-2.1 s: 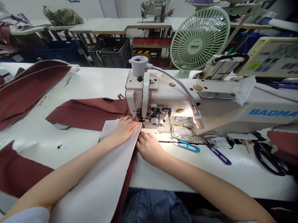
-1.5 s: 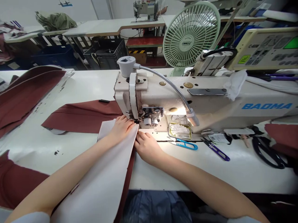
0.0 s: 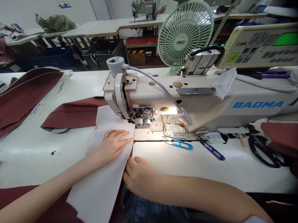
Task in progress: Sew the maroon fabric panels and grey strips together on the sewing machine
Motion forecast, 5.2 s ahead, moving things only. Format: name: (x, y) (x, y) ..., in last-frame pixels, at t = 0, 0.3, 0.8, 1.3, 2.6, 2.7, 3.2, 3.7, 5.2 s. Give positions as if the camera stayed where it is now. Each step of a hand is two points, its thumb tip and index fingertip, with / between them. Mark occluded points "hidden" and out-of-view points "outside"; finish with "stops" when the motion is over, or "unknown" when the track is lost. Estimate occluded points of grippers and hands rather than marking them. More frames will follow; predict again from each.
maroon fabric panel with grey backing: (103, 164) (106, 155) (110, 143) (108, 144) (109, 140) (109, 141) (112, 131) (109, 129) (110, 101)
small white label: hidden hidden hidden (219, 141) (131, 132) (132, 132) (132, 127) hidden hidden
left hand: (121, 143)/(133, 139) (121, 148)/(130, 143) (124, 139)/(133, 136) (124, 140)/(132, 137) (123, 138)/(132, 128) (122, 138)/(133, 128) (125, 130)/(130, 125) (117, 165)/(127, 148) (127, 127)/(129, 127)
right hand: (130, 175)/(129, 175) (129, 173)/(129, 174) (131, 158)/(130, 158) (219, 144)/(214, 141) (133, 143)/(128, 136) (133, 143)/(129, 136) (134, 138)/(132, 131) (128, 163)/(128, 166) (134, 136)/(129, 131)

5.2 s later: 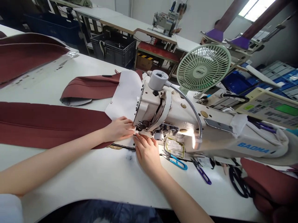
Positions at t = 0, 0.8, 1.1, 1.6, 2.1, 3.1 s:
maroon fabric panel with grey backing: (122, 102) (120, 100) (123, 99) (103, 110) (46, 120) (98, 123)
left hand: (132, 134)/(133, 134) (133, 130)/(133, 131) (114, 115)/(117, 106) (51, 141)/(47, 122) (60, 112)/(69, 95) (117, 143)/(122, 130)
right hand: (138, 145)/(133, 138) (139, 144)/(134, 138) (139, 144)/(133, 138) (138, 147)/(133, 142) (137, 152)/(132, 145) (253, 182)/(267, 181)

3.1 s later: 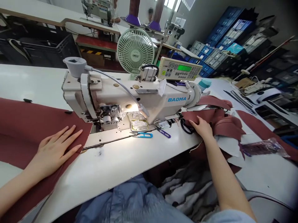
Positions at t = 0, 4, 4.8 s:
maroon fabric panel with grey backing: (40, 133) outside (26, 134)
curved maroon and grey fabric strip: (198, 118) outside outside
left hand: (77, 144)/(81, 130) outside unknown
right hand: (191, 120)/(198, 116) (83, 171)/(83, 163) (70, 150)/(62, 136)

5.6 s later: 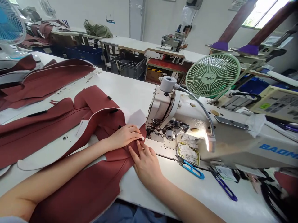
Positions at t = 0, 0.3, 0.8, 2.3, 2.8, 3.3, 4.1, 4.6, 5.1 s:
maroon fabric panel with grey backing: (108, 129) (112, 127) (111, 127) (117, 127) (119, 126) (118, 125) (117, 125) (116, 118) (114, 115)
curved maroon and grey fabric strip: (88, 127) (91, 124) (89, 125) (91, 119) (94, 119) (95, 119) (92, 124) (93, 130) (93, 133)
left hand: (139, 137)/(143, 137) (141, 136)/(144, 136) (141, 137)/(144, 136) (144, 134)/(147, 136) (148, 137)/(146, 138) (146, 133)/(146, 136) (145, 139)/(145, 142) (142, 141)/(143, 143) (142, 139)/(146, 137)
right hand: (134, 158)/(130, 146) (132, 159)/(129, 149) (133, 159)/(128, 149) (136, 162)/(132, 150) (140, 158)/(135, 147) (140, 159)/(136, 146) (143, 153)/(141, 147) (145, 158)/(142, 148) (195, 165)/(192, 161)

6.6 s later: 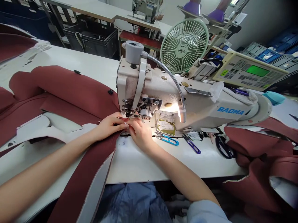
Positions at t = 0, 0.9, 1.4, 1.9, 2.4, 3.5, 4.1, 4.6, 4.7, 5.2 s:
maroon fabric panel with grey backing: (77, 98) (72, 101) (73, 101) (74, 101) (73, 100) (73, 100) (73, 100) (70, 101) (72, 101) (73, 100)
curved maroon and grey fabric strip: (44, 127) (36, 130) (38, 130) (38, 130) (37, 129) (37, 129) (37, 129) (33, 132) (32, 131) (36, 133)
left hand: (129, 125)/(125, 130) (128, 124)/(119, 126) (129, 128)/(125, 128) (127, 124)/(124, 128) (127, 125)/(124, 129) (127, 125)/(124, 130) (127, 125)/(124, 130) (126, 122)/(124, 126) (126, 123)/(125, 119) (123, 118)/(123, 119)
right hand: (131, 125)/(127, 124) (134, 124)/(136, 127) (133, 127)/(133, 130) (129, 125)/(133, 124) (129, 127)/(131, 129) (131, 127)/(133, 128) (131, 125)/(133, 128) (130, 123)/(131, 125) (130, 123)/(131, 125) (128, 120)/(129, 121)

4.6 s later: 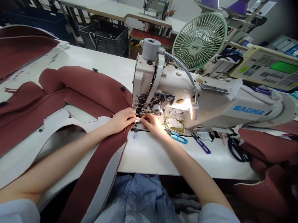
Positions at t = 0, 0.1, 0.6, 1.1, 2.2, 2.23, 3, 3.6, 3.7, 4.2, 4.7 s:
maroon fabric panel with grey backing: (90, 95) (91, 95) (92, 95) (95, 94) (93, 93) (93, 92) (97, 96) (94, 91) (93, 89) (93, 90) (95, 90)
curved maroon and grey fabric strip: (61, 120) (61, 119) (63, 121) (64, 123) (60, 124) (60, 124) (68, 126) (73, 130) (74, 128) (78, 124) (83, 125)
left hand: (137, 117)/(135, 121) (137, 118)/(136, 115) (134, 114)/(134, 114) (135, 115)/(134, 116) (135, 123)/(136, 123) (135, 123)/(136, 124) (136, 120)/(138, 119) (137, 119)/(135, 122) (137, 118)/(134, 122) (133, 118)/(136, 120) (130, 129)/(136, 123)
right hand: (141, 119)/(142, 121) (141, 119)/(141, 121) (139, 116)/(139, 117) (141, 116)/(139, 117) (141, 115)/(140, 117) (141, 115)/(140, 117) (138, 131)/(136, 129) (137, 132)/(135, 133) (138, 130)/(136, 131) (141, 126)/(138, 126) (146, 146)/(144, 146)

